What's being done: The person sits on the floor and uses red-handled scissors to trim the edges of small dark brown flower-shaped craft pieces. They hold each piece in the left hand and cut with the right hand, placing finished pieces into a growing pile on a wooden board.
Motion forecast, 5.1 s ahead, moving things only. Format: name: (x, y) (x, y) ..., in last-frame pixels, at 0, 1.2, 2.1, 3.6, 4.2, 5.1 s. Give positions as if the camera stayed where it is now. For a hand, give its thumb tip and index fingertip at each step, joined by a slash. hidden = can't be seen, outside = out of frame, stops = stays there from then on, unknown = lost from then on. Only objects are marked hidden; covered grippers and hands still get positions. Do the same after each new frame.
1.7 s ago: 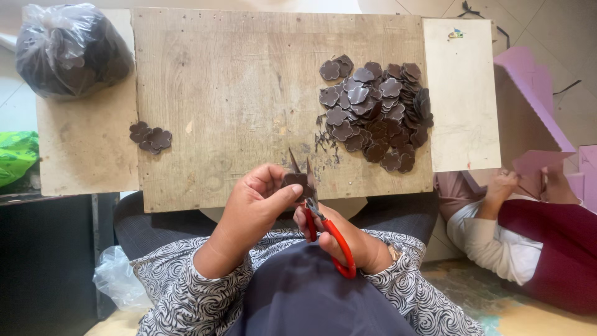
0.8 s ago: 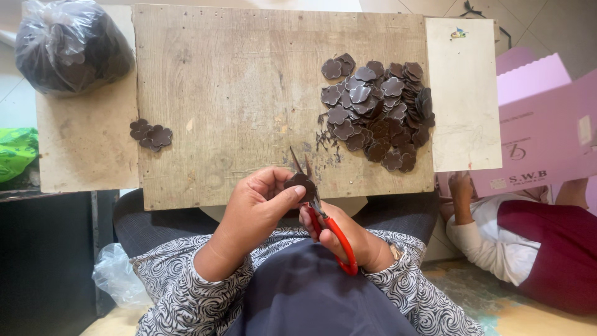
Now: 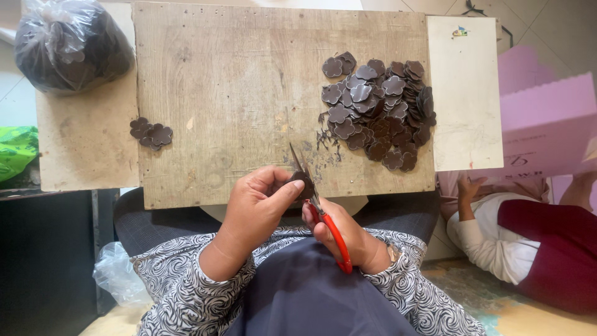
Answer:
dark brown flower-shaped piece: (299, 186) (293, 183) (292, 182) (276, 172) (283, 172) (287, 170)
left hand: (298, 184)/(300, 187) (291, 178)/(295, 179) (291, 175)/(294, 177) (284, 173)/(285, 171) (289, 171)/(294, 173) (293, 169)/(298, 174)
right hand: (319, 229)/(309, 221) (315, 223)/(312, 223) (315, 217)/(310, 223) (306, 217)/(309, 223) stops

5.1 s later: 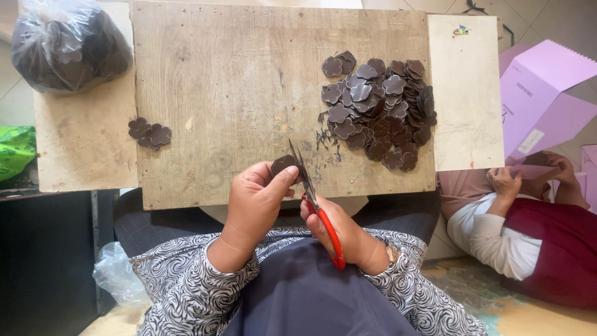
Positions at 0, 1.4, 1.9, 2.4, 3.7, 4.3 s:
right hand: (309, 218)/(306, 217) (311, 215)/(309, 224) (314, 221)/(308, 219) (316, 218)/(310, 223) (312, 230)/(305, 222) (315, 230)/(304, 224)

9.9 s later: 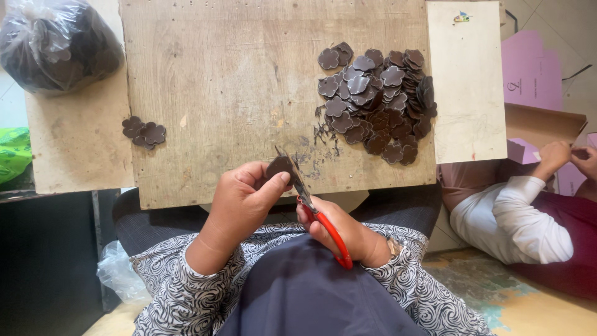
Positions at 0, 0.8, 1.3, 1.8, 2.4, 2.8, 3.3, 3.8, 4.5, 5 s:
dark brown flower-shaped piece: (280, 170) (281, 173) (281, 173) (282, 174) (281, 176) (282, 175) (285, 177) (285, 175) (285, 178) (290, 180)

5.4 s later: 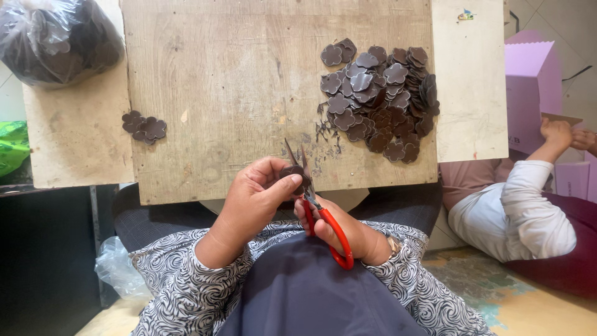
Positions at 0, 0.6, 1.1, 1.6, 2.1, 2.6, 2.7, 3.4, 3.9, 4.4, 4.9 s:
dark brown flower-shaped piece: (293, 178) (294, 178) (291, 173) (291, 172) (288, 173) (286, 172) (284, 171) stops
left hand: (294, 178)/(295, 174) (293, 175)/(295, 176) (294, 169)/(293, 169) (292, 169)/(292, 170) (288, 169)/(289, 170) (286, 167)/(286, 168) stops
right hand: (322, 226)/(296, 214) (321, 226)/(298, 217) (311, 212)/(305, 213) (310, 208)/(305, 214) (311, 207)/(306, 216) (312, 205)/(307, 217) (311, 207)/(306, 218) (311, 220)/(304, 218) (309, 213)/(304, 218) stops

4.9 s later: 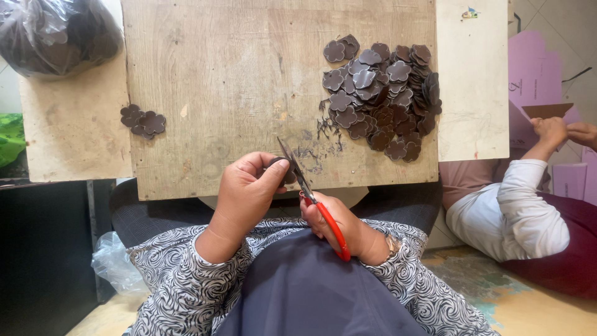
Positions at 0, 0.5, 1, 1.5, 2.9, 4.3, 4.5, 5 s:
left hand: (283, 163)/(287, 167) (280, 162)/(284, 169) (285, 167)/(287, 175) (284, 167)/(286, 174) (295, 166)/(297, 168) (288, 164)/(292, 166) stops

